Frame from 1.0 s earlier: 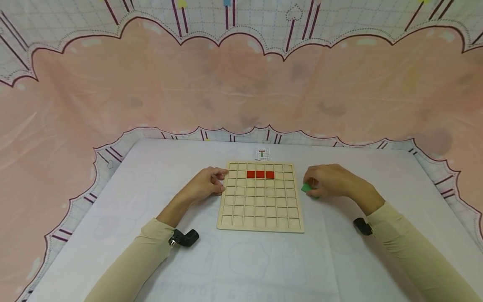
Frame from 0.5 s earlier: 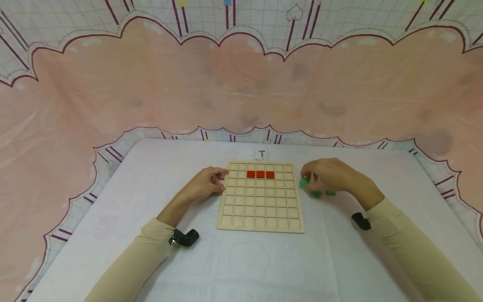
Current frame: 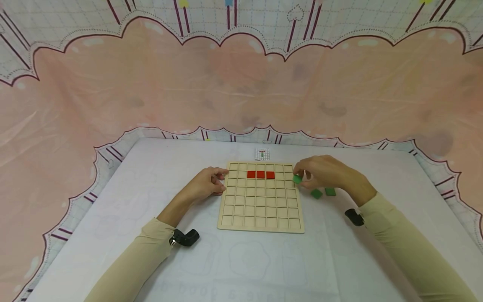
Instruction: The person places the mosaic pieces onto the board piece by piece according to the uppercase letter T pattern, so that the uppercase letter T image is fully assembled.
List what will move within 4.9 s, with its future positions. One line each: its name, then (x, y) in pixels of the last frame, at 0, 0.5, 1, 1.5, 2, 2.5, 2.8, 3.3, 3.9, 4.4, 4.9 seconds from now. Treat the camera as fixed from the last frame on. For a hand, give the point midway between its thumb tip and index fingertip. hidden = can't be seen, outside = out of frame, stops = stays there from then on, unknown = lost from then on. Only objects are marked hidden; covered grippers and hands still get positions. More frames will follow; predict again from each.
green square mosaic tile: (297, 179) (288, 177) (280, 178) (272, 178) (265, 180) (261, 181) stops
right hand: (292, 182) (282, 180) (274, 180) (266, 180) (259, 182) (255, 183) (255, 183) (255, 184) (256, 184) (263, 181) (279, 179)

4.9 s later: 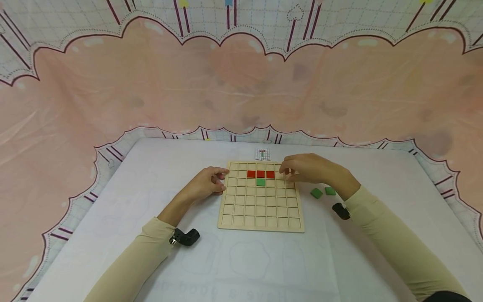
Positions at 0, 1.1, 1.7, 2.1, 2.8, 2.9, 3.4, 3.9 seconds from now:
green square mosaic tile: (316, 193) (316, 193) (315, 192) (313, 190) (313, 190) (312, 190) (309, 185) (302, 180)
right hand: (279, 178) (305, 190) (310, 194) (309, 192) (309, 194) (309, 193) (306, 186) (297, 183)

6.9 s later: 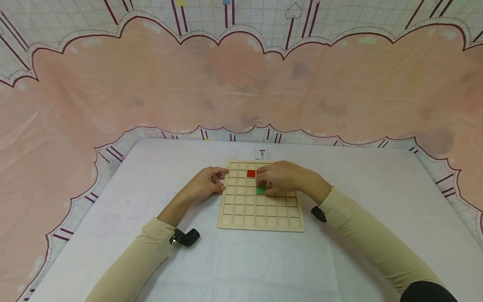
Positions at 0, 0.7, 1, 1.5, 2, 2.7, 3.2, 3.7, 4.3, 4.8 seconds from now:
green square mosaic tile: hidden hidden hidden hidden (330, 190) (330, 191) (327, 190) (323, 189) (309, 184) (292, 183)
right hand: (257, 191) (279, 184) (292, 185) (311, 189) (322, 193) (325, 194) (322, 193) (320, 192) (305, 187) (288, 186)

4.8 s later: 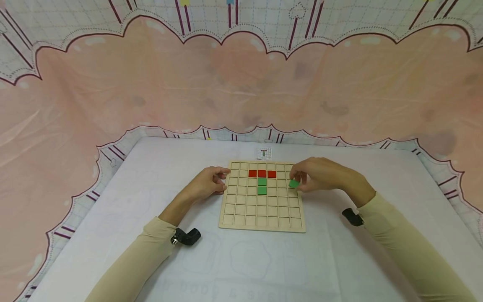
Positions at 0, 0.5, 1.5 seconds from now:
green square mosaic tile: (294, 184) (283, 186) hidden
right hand: (289, 186) (278, 189) unknown

